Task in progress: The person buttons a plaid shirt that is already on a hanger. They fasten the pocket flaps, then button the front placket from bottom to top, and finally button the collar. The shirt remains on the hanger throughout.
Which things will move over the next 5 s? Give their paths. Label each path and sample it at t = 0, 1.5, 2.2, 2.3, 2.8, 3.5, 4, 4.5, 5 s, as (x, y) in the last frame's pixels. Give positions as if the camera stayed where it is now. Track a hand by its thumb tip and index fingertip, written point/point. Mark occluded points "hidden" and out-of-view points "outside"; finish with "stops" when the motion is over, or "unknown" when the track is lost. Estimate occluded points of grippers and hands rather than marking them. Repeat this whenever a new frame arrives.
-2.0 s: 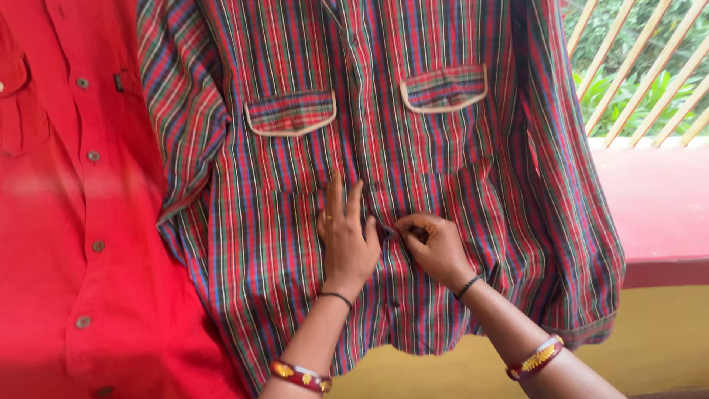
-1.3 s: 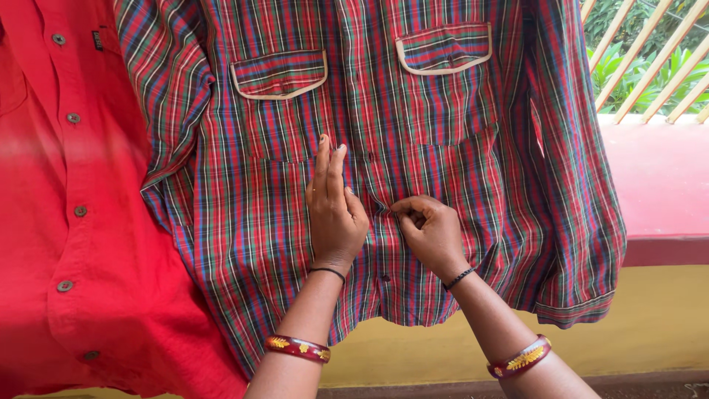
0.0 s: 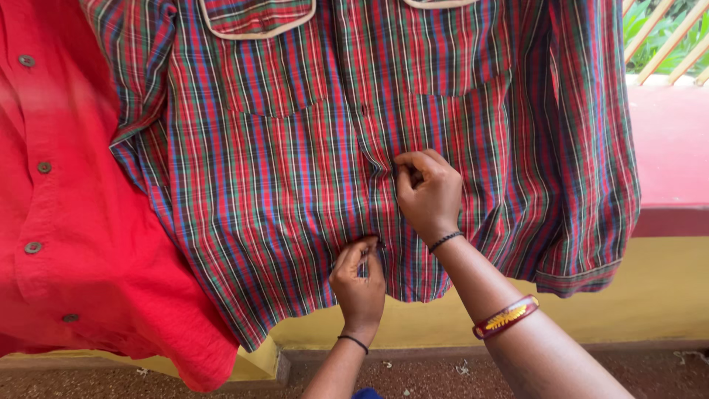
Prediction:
red plaid shirt: (362, 98) (363, 82) (370, 87) (369, 86) (370, 81) (370, 75) (359, 70) stops
left hand: (370, 251)/(374, 241) (389, 244)/(386, 235) (396, 247)/(385, 236) (397, 248)/(386, 236) (395, 246)/(387, 235) (397, 248)/(387, 236) (392, 245)/(391, 233) (287, 213)/(285, 202) (147, 149)/(140, 123)
right hand: (403, 163)/(397, 160) (395, 246)/(394, 235) (405, 246)/(405, 237) (405, 245)/(405, 236) (407, 249)/(406, 242) (407, 249)/(403, 240) (409, 250)/(409, 231) (415, 219)/(421, 196) (253, 198)/(241, 183)

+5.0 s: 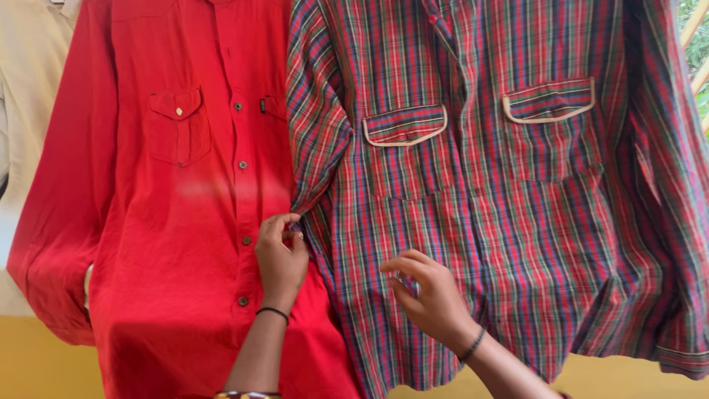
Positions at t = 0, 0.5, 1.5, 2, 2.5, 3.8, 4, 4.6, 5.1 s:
red plaid shirt: (474, 171) (471, 171) (465, 172) (465, 176) (461, 180) (468, 184) stops
left hand: (297, 237)/(295, 218) (305, 239)/(287, 220) (283, 221)/(283, 219) (273, 221)/(264, 212) (314, 234)/(307, 210) (355, 252)/(338, 229) (359, 255)/(354, 243) (348, 244)/(347, 246) (349, 252)/(348, 248)
right hand: (393, 280)/(383, 268) (343, 263)/(317, 250) (374, 259)/(372, 239) (380, 257)/(384, 250) (408, 207)/(407, 209) (373, 237)/(372, 242) (364, 240)/(361, 241) (365, 277)/(353, 244) (358, 252)/(357, 244)

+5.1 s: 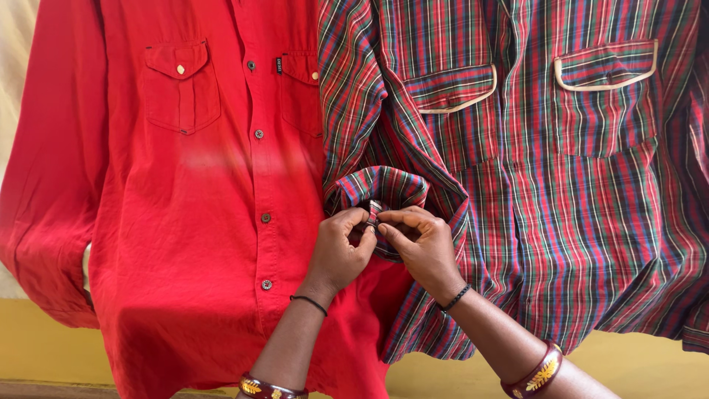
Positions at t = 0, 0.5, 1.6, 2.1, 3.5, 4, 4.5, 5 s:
red plaid shirt: (514, 147) (513, 148) (512, 146) (509, 146) (508, 141) (514, 133) (520, 133) (521, 120)
left hand: (372, 227)/(370, 222) (374, 228)/(374, 220) (376, 231)/(376, 227) (377, 233)/(377, 223) (375, 238)/(378, 228) (381, 231)/(386, 221) (408, 260)/(410, 246) (390, 224)/(381, 205)
right hand: (381, 227)/(380, 218) (383, 227)/(386, 221) (388, 233)/(387, 226) (387, 235)/(386, 223) (406, 218)/(397, 214) (401, 232)/(394, 223) (406, 284)/(410, 205) (454, 277)/(440, 255)

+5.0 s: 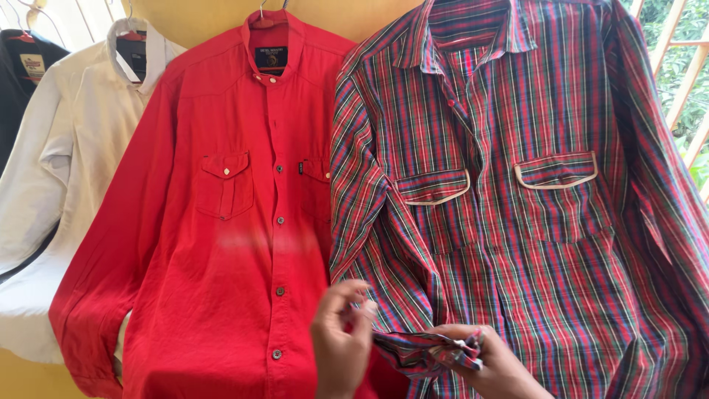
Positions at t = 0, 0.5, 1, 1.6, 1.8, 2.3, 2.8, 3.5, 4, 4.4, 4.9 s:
red plaid shirt: (490, 222) (489, 224) (493, 211) (492, 226) (492, 226) (496, 228) (500, 226) (505, 233) (521, 214) stops
left hand: (376, 305)/(368, 289) (364, 306)/(350, 288) (232, 319)/(245, 282) (255, 334)/(259, 321) (219, 318)/(221, 292) (252, 332)/(254, 321) (216, 326)/(216, 321) (230, 357)/(211, 333) (357, 317)/(332, 276) (415, 316)/(380, 269) (411, 289)/(388, 246)
right hand: (437, 358)/(424, 338) (480, 362)/(444, 363) (428, 368)/(407, 353) (421, 358)/(414, 344) (419, 360)/(411, 347) (342, 353)/(338, 328) (325, 315)/(317, 309) (370, 326)/(365, 314) (448, 312)/(443, 301) (560, 305)/(556, 288) outside

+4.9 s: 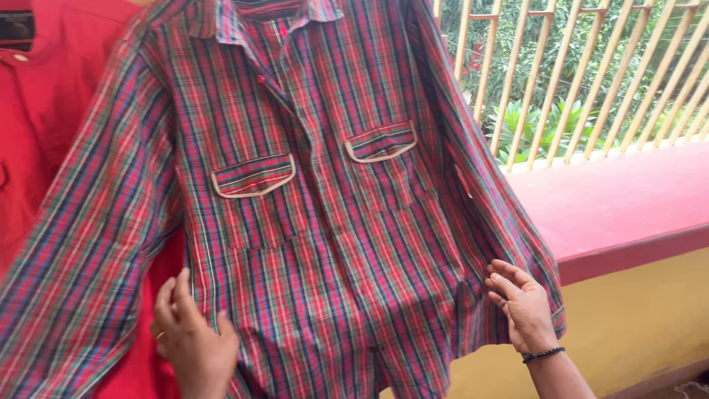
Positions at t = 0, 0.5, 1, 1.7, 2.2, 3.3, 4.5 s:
red plaid shirt: (329, 204) (329, 204) (305, 195) (313, 194) (321, 190) (300, 195) (303, 191)
left hand: (222, 315)/(182, 271) (410, 253)/(403, 211) (408, 250)/(402, 213) (407, 250)/(400, 215) (408, 248)/(402, 214) (405, 251)/(402, 215) (396, 246)/(391, 212)
right hand: (496, 275)/(495, 263) (513, 272)/(511, 261) (518, 273)/(522, 261) (556, 258)/(561, 255) (578, 252)/(569, 251) (526, 231)/(539, 223) (462, 238)/(465, 222)

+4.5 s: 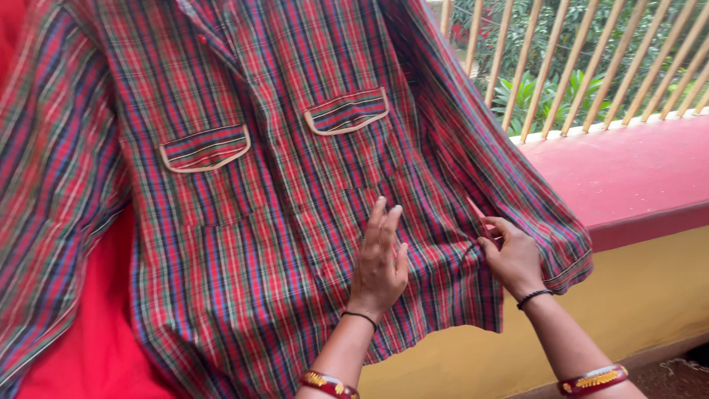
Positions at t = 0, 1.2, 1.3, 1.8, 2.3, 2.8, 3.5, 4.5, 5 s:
red plaid shirt: (294, 183) (260, 216) (250, 215) (250, 215) (250, 215) (250, 215) (250, 215) (246, 218) (242, 217)
left hand: (402, 246)/(396, 207) (133, 335)/(118, 287) (140, 329)/(119, 288) (269, 301)/(251, 270) (236, 285)/(218, 261) (257, 256)/(247, 231) (222, 206)/(216, 191) (228, 162)/(231, 161) (229, 157)/(237, 154)
right hand: (481, 238)/(485, 219) (449, 244)/(453, 217) (443, 245)/(449, 215) (365, 280)/(369, 249) (418, 265)/(421, 245) (374, 263)/(374, 244) (333, 207)/(330, 185) (271, 165)/(238, 152) (299, 150)/(286, 150)

